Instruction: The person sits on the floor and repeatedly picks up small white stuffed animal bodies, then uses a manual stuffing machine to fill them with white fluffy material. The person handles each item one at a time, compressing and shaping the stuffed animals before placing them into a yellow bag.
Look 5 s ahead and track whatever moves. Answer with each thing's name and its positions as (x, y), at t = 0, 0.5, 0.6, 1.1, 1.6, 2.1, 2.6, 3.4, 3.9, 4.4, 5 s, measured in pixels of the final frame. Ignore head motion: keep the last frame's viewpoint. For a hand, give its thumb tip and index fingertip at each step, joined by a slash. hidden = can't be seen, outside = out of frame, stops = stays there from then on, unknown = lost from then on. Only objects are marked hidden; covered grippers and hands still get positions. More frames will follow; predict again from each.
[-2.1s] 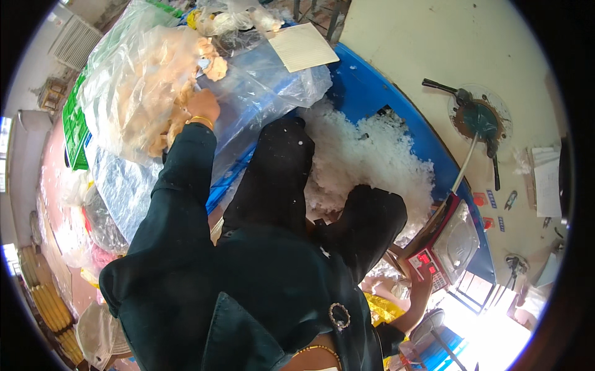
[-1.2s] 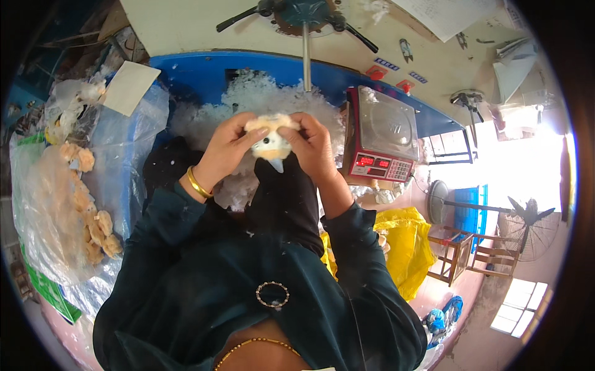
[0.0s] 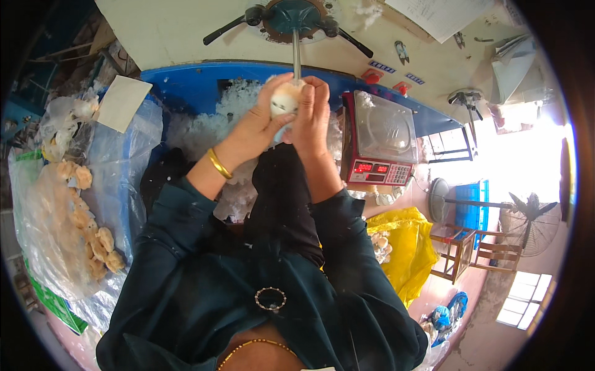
cream and tan plush animal head: (285, 101) (303, 101) (293, 107) (304, 81) (333, 123) hidden hidden hidden hidden hidden hidden
cream and tan plush animal head: (105, 239) (105, 239) (105, 239) (105, 239) (105, 239) (104, 234) (231, 158) (291, 85) (283, 104) (306, 110) (312, 94)
left hand: (292, 117)/(291, 77) (300, 124)/(307, 90) (298, 122)/(306, 89) (307, 107)/(315, 72) (282, 162)/(275, 110) (113, 227)/(105, 228) (226, 149)/(235, 144) (300, 88)/(295, 69) (289, 120)/(292, 82) (304, 130)/(312, 90) (313, 117)/(320, 82)
right hand: (305, 85)/(302, 84) (291, 113)/(314, 82) (276, 121)/(312, 81) (295, 88)/(313, 68) (326, 138)/(344, 114) (370, 181)/(377, 166) (241, 151)/(247, 143) (306, 69)/(307, 75) (304, 85)/(303, 86) (301, 109)/(317, 84) (306, 103)/(322, 80)

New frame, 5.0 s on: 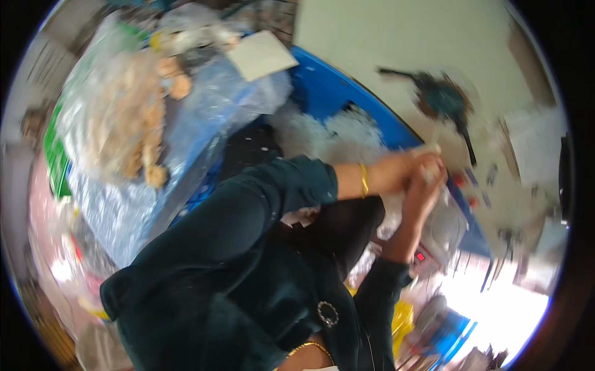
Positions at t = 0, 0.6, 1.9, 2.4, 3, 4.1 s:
cream and tan plush animal head: (428, 167) (423, 217) hidden hidden hidden hidden
cream and tan plush animal head: (178, 85) (178, 85) (399, 170) (409, 153) (403, 161) (411, 199)
left hand: (413, 183)/(435, 161) (318, 121)/(328, 107) (403, 157)/(396, 156) (421, 167)/(428, 143) (406, 177)/(426, 151) (363, 193)/(384, 159)
right hand: (416, 169)/(435, 160) (419, 221)/(436, 212) (414, 169)/(412, 172) (428, 147)/(424, 151) (435, 164)/(425, 155) (409, 201)/(429, 191)

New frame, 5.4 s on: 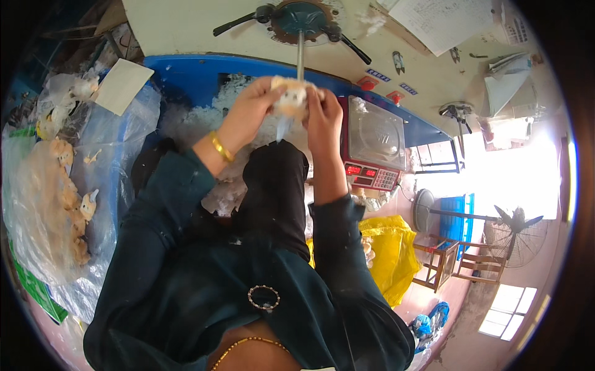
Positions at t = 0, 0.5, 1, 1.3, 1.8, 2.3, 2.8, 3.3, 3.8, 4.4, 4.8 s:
cream and tan plush animal head: (293, 99) (295, 84) (282, 100) (312, 95) (296, 98) (273, 117) hidden hidden hidden hidden hidden
cream and tan plush animal head: (88, 206) (88, 206) (88, 206) (88, 206) (88, 206) (88, 206) (86, 210) (236, 136) (296, 84) (302, 97) (285, 94)
left hand: (281, 87)/(289, 87) (303, 96)/(301, 70) (285, 119)/(293, 79) (310, 119)/(318, 83) (296, 110)/(307, 76) (303, 129)/(314, 87) (95, 204)/(90, 199) (225, 147)/(225, 118) (288, 71)/(291, 72) (306, 111)/(310, 79) (286, 117)/(290, 76)
right hand: (307, 89)/(303, 97) (306, 74)/(305, 77) (305, 84)/(303, 78) (329, 84)/(318, 81) (283, 104)/(312, 80) (299, 110)/(318, 88) (370, 209)/(378, 201) (248, 124)/(245, 126) (312, 78)/(307, 79) (315, 85)/(313, 86) (308, 83)/(303, 84)

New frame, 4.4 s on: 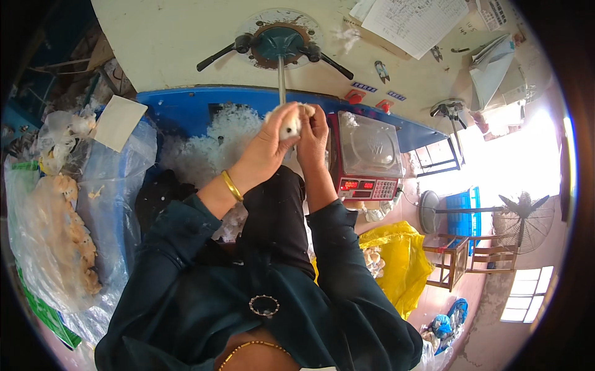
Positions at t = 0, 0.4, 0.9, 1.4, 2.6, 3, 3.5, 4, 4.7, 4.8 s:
cream and tan plush animal head: (288, 123) (271, 123) (287, 111) (285, 122) hidden hidden hidden hidden hidden hidden
cream and tan plush animal head: hidden hidden hidden hidden (202, 168) (250, 171) (280, 90) (288, 127) (288, 133) (285, 117)
left hand: (294, 135)/(294, 104) (275, 144)/(275, 104) (292, 133)/(294, 97) (284, 146)/(289, 105) (200, 173)/(195, 156) (245, 156)/(250, 154) (274, 81)/(274, 85) (298, 141)/(300, 107) (289, 148)/(292, 110) (289, 136)/(293, 101)
right hand: (301, 108)/(299, 110) (293, 109)/(289, 109) (281, 111)/(299, 99) (278, 129)/(297, 101) (214, 179)/(208, 158) (254, 160)/(259, 159) (289, 76)/(289, 85) (303, 106)/(295, 112) (276, 132)/(299, 107) (270, 119)/(298, 96)

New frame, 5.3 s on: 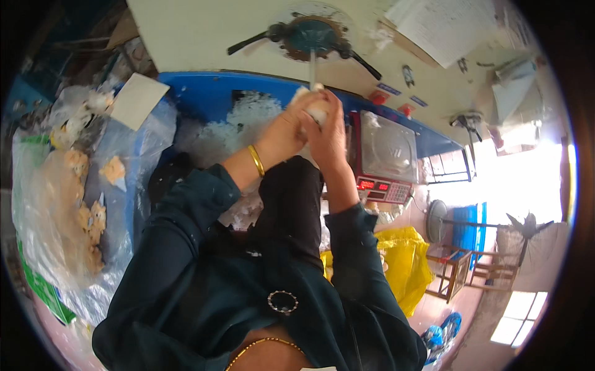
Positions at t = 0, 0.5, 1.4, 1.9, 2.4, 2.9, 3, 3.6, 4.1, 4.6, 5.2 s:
cream and tan plush animal head: (314, 108) (366, 176) hidden hidden hidden hidden hidden hidden hidden hidden hidden
cream and tan plush animal head: (113, 170) (113, 170) (293, 155) (310, 93) (315, 125) (329, 117) (323, 123) (324, 104) (318, 132) hidden hidden
cream and tan plush animal head: (98, 215) (98, 215) (98, 215) (98, 215) (98, 215) (98, 215) (98, 215) (98, 215) (98, 215) (94, 216) (247, 161)
left hand: (313, 131)/(326, 102) (198, 146)/(177, 127) (288, 143)/(289, 142) (307, 86)/(304, 85) (320, 138)/(325, 103) (328, 132)/(336, 103) (322, 142)/(330, 110) (324, 132)/(329, 98) (322, 156)/(333, 116) (107, 205)/(103, 206) (249, 162)/(252, 146)
right hand: (300, 118)/(327, 93) (362, 190)/(373, 174) (305, 142)/(305, 142) (323, 83)/(323, 87) (329, 108)/(324, 111) (348, 107)/(333, 105) (324, 122)/(331, 106) (307, 115)/(332, 94) (316, 138)/(336, 113) (381, 229)/(392, 227) (274, 147)/(272, 148)

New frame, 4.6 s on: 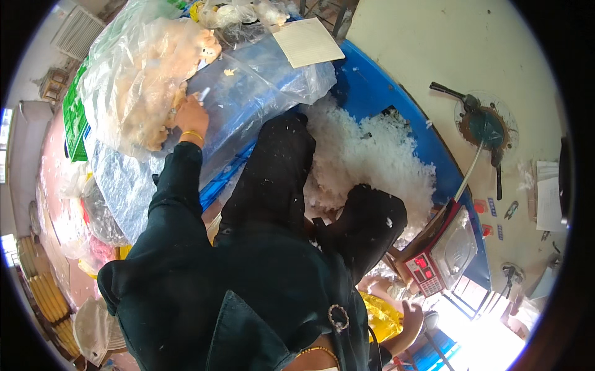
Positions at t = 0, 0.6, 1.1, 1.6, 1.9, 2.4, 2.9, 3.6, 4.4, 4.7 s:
cream and tan plush animal head: (189, 105) (418, 197) (417, 224) (434, 226) (466, 191) (473, 193) (466, 202) (468, 197) (457, 196) (438, 229)
left hand: (206, 104)/(199, 102) (388, 183)/(402, 174) (395, 206)/(402, 198) (417, 202)/(418, 204) (457, 163)/(453, 165) (452, 195)/(465, 170) (435, 199)/(459, 176) (432, 192)/(458, 175) (434, 203)/(464, 186) (397, 190)/(421, 156)
right hand: (403, 300)/(409, 304) (407, 184)/(403, 182) (417, 213)/(421, 212) (421, 209)/(422, 208) (464, 176)/(456, 177) (465, 176)/(460, 178) (465, 187)/(457, 182) (431, 179)/(462, 178) (441, 189)/(462, 184) (431, 231)/(451, 225)

